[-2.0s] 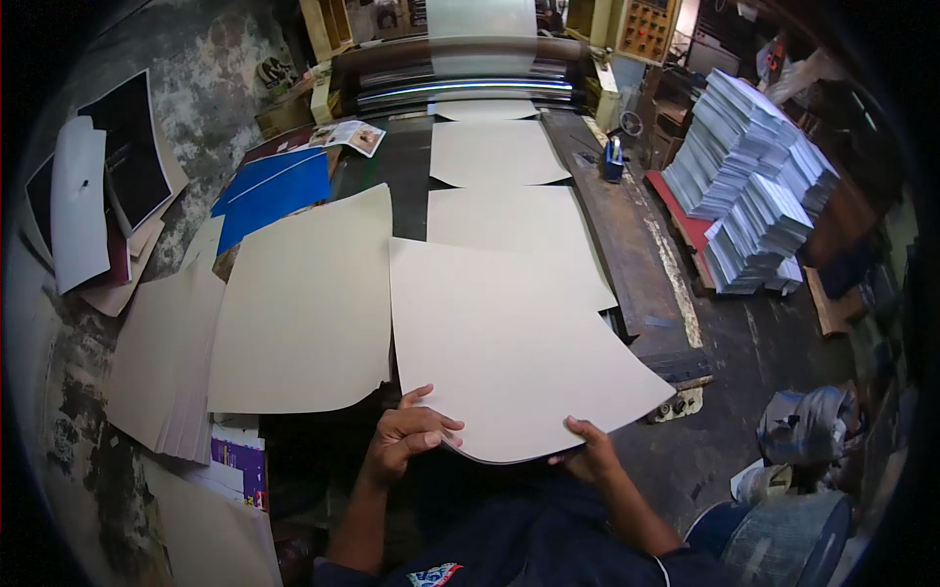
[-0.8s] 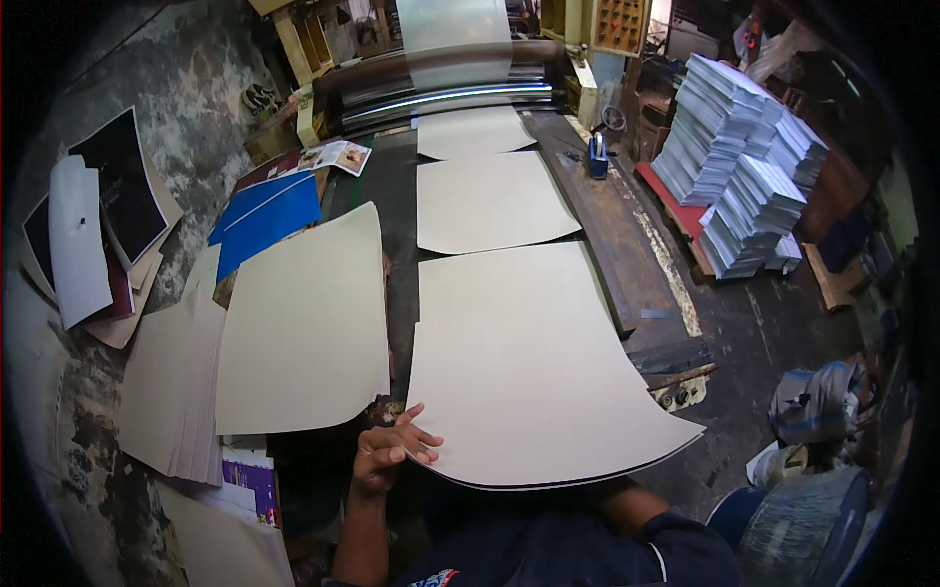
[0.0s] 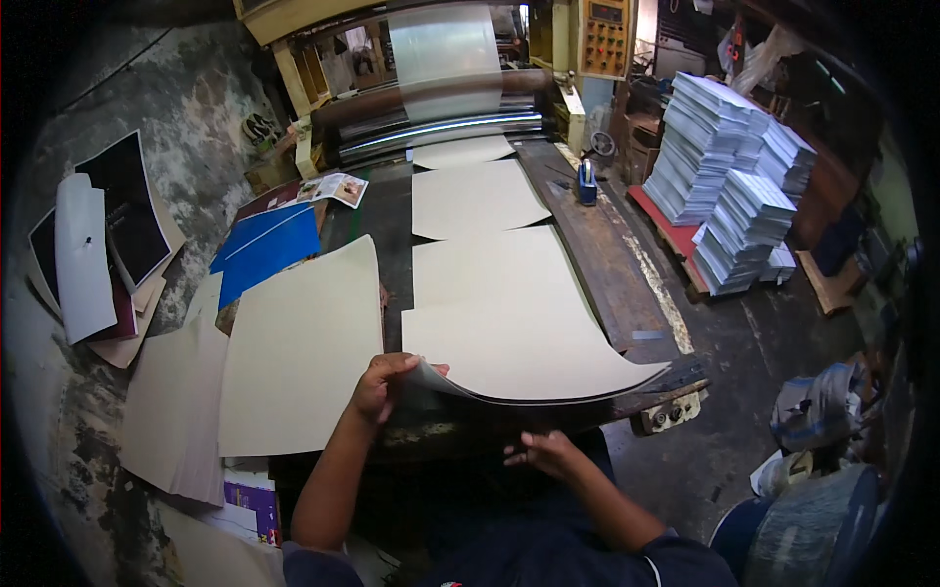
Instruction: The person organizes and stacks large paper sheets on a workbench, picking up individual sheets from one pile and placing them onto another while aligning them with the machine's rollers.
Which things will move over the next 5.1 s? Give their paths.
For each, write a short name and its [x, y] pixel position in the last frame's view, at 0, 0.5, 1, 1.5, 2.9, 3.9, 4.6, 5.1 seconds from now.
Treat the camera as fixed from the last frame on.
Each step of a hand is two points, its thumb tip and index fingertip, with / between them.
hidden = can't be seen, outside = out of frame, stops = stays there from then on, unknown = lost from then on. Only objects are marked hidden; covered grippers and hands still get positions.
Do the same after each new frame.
large cream paper sheet: [492, 286] [492, 286] [496, 231] [502, 219] [456, 164] [456, 164] [456, 164] hidden
large cream paper sheet: [507, 349] [518, 349] hidden hidden [452, 195] stops
large cream paper sheet: [507, 349] [515, 346] hidden hidden [499, 333] [503, 337] [492, 292] [478, 243]
large cream paper sheet: [301, 352] [301, 352] [301, 352] [301, 352] [301, 352] [306, 354] [308, 345] [486, 365]
left hand: [409, 354]/[433, 370] [419, 381]/[437, 395] [445, 276]/[424, 280] [437, 246]/[420, 255] [365, 436]/[357, 401] [354, 417]/[349, 398] [349, 421]/[357, 413] [408, 447]/[374, 390]
right hand: [523, 439]/[510, 415] [537, 461]/[509, 433] unknown

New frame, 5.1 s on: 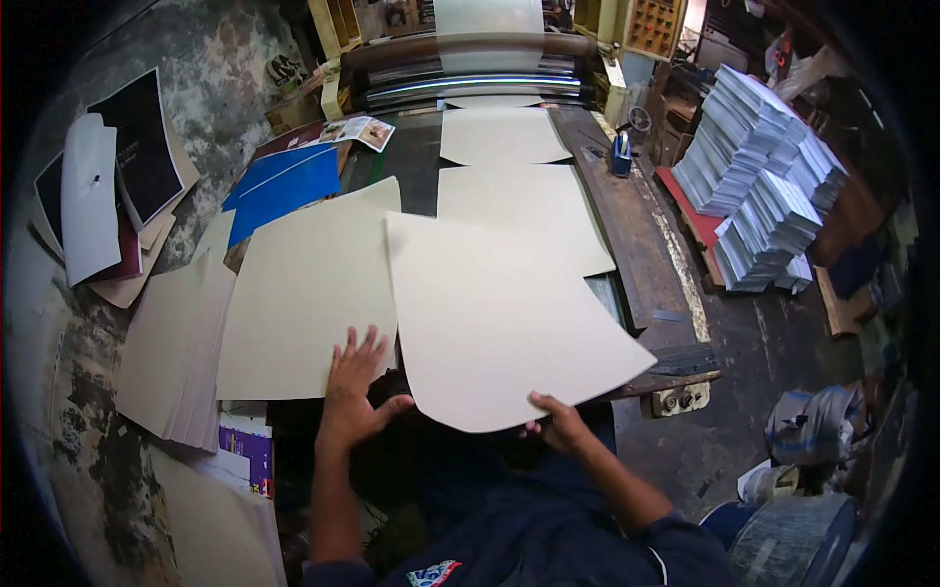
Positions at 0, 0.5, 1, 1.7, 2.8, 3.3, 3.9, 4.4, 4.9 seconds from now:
large cream paper sheet: [507, 323] [531, 348] [541, 303] [496, 144] stops
large cream paper sheet: [308, 293] [308, 293] [308, 293] [347, 283] [541, 346] [528, 294] [517, 225] stops
large cream paper sheet: hidden hidden hidden hidden [327, 292] [317, 294] [483, 319] [533, 369] [528, 355]
bunch of cream paper sheets: hidden hidden hidden hidden hidden hidden [285, 310] [285, 310] [316, 295]
left hand: [416, 403]/[386, 339] [372, 379]/[370, 352] [379, 365]/[376, 355] [401, 395]/[404, 382] [369, 377]/[364, 361] [340, 364]/[348, 359] [427, 434]/[433, 418] [376, 379]/[369, 361] [377, 383]/[366, 364]
right hand: [533, 393]/[522, 401] [529, 421]/[510, 431] [530, 367]/[512, 371] [541, 358]/[522, 351] [548, 415]/[529, 426] [548, 364]/[530, 368] [553, 366]/[540, 359] [543, 434]/[529, 439] [544, 439]/[525, 447]

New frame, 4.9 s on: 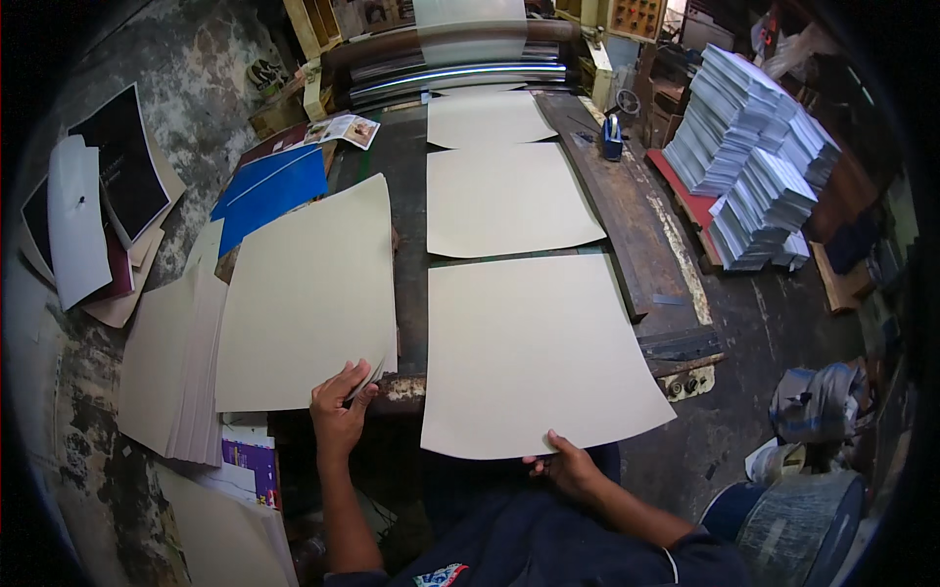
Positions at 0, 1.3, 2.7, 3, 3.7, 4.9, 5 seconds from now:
large cream paper sheet: [532, 352] [508, 166] [508, 166] [508, 166] [508, 166] hidden hidden
bunch of cream paper sheets: [308, 301] [320, 298] [547, 331] [540, 323] [542, 271] [544, 347] [546, 350]
left hand: [378, 386]/[365, 367] [339, 382]/[354, 401] [403, 364]/[427, 377] [406, 351]/[429, 364] [400, 286]/[420, 291] [416, 368]/[430, 388] [414, 370]/[429, 389]
right hand: [551, 432]/[532, 441] [548, 347]/[528, 341] [542, 413]/[530, 410] [538, 380]/[530, 372] [514, 308]/[515, 292] [524, 432]/[516, 424] [531, 430]/[521, 422]

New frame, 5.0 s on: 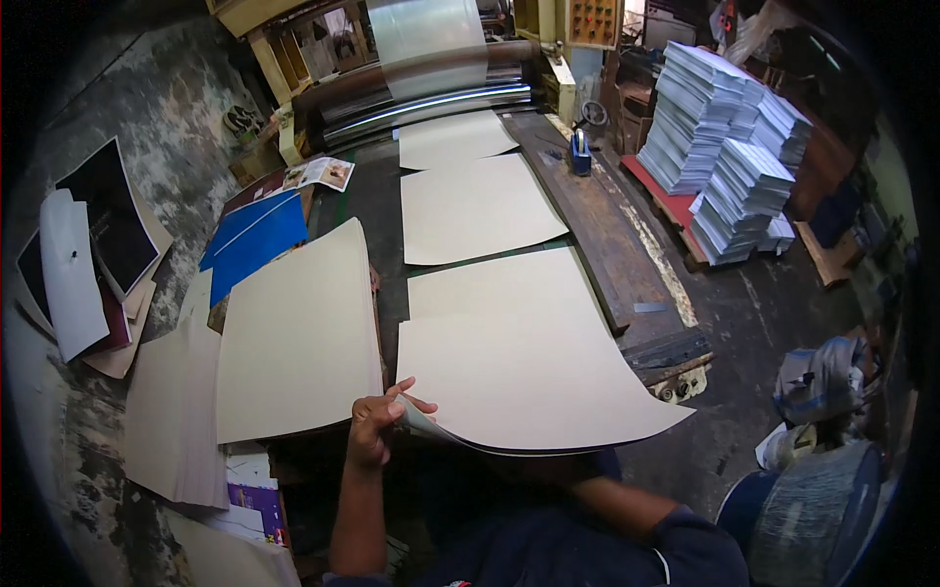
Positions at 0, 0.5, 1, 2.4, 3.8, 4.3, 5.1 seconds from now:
bunch of cream paper sheets: [517, 379] [522, 363] [512, 352] [534, 378] [572, 400] [535, 270] [420, 204]
left hand: [396, 408]/[413, 424] [392, 394]/[421, 401] [401, 370]/[421, 382] [397, 434]/[424, 440] [370, 416]/[352, 370] [335, 394]/[344, 383] [353, 388]/[356, 378]
right hand: [522, 453]/[512, 446] [514, 392]/[517, 376] [537, 431]/[519, 415] [535, 398]/[521, 398] [534, 476]/[515, 486] [533, 450]/[513, 461] [524, 476]/[515, 460]

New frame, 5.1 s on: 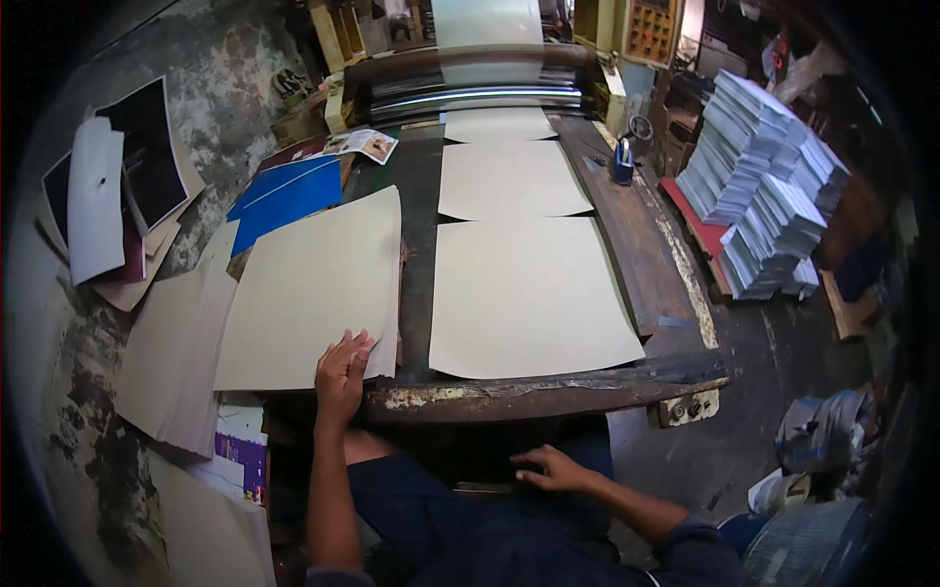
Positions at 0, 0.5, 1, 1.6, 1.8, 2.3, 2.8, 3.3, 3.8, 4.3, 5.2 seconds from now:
large cream paper sheet: [313, 293] [313, 293] [301, 284] [508, 309] [515, 327] [515, 269] [499, 210] stops
large cream paper sheet: hidden hidden hidden [313, 284] [313, 284] [309, 284] [456, 288] [524, 369] [522, 334] [515, 302] [395, 168]
large cream paper sheet: hidden hidden hidden hidden hidden hidden [308, 261] [308, 261] [321, 264] [309, 270] [531, 379]
left hand: [366, 350]/[370, 341] [368, 351]/[368, 339] [323, 345]/[334, 339] [407, 397]/[376, 327] [401, 403]/[374, 343] [310, 344]/[333, 348] [421, 412]/[426, 406] [379, 387]/[368, 357] [358, 357]/[358, 350] [324, 355]/[348, 357] [387, 387]/[365, 356]
right hand: [523, 473]/[516, 456] [553, 468]/[557, 460] [486, 513]/[487, 496] [519, 393]/[507, 403] [516, 413]/[504, 423] [527, 337]/[509, 348] [538, 348]/[519, 353] [540, 449]/[526, 457] [550, 423]/[528, 432] [575, 400]/[569, 394] [565, 459]/[550, 468]

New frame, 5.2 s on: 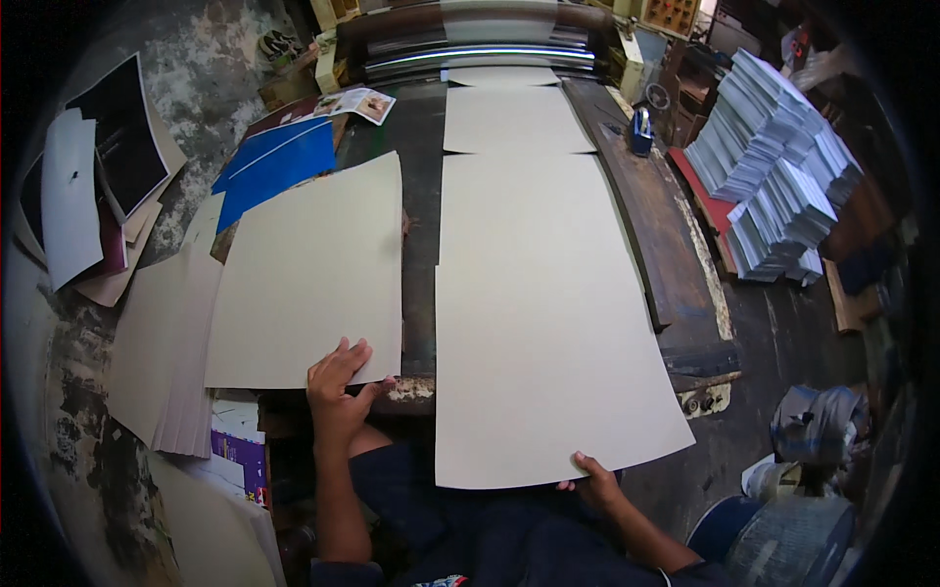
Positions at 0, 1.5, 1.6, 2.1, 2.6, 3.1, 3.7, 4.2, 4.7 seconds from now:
large cream paper sheet: [551, 374] [478, 265] [478, 265] [478, 265] [518, 205] [559, 154] stops
large cream paper sheet: [311, 279] [274, 274] [300, 270] [299, 275] [293, 273] [462, 271] [542, 307] [541, 243] [574, 216]
large cream paper sheet: hidden hidden hidden hidden hidden [268, 297] [304, 280] [277, 275] [419, 255]
left hand: [393, 384]/[367, 351] [317, 359]/[320, 347] [338, 354]/[339, 346] [371, 353]/[359, 353] [315, 348]/[327, 346] [422, 417]/[413, 391] [362, 365]/[358, 349] [265, 356]/[286, 339] [393, 392]/[404, 391]
right hand: [579, 452]/[562, 460] [408, 178]/[388, 193] [383, 148]/[373, 164] [338, 169]/[357, 147] [569, 239]/[580, 235] [518, 351]/[505, 359] [536, 384]/[516, 395] [540, 300]/[517, 309] [532, 311]/[504, 310]

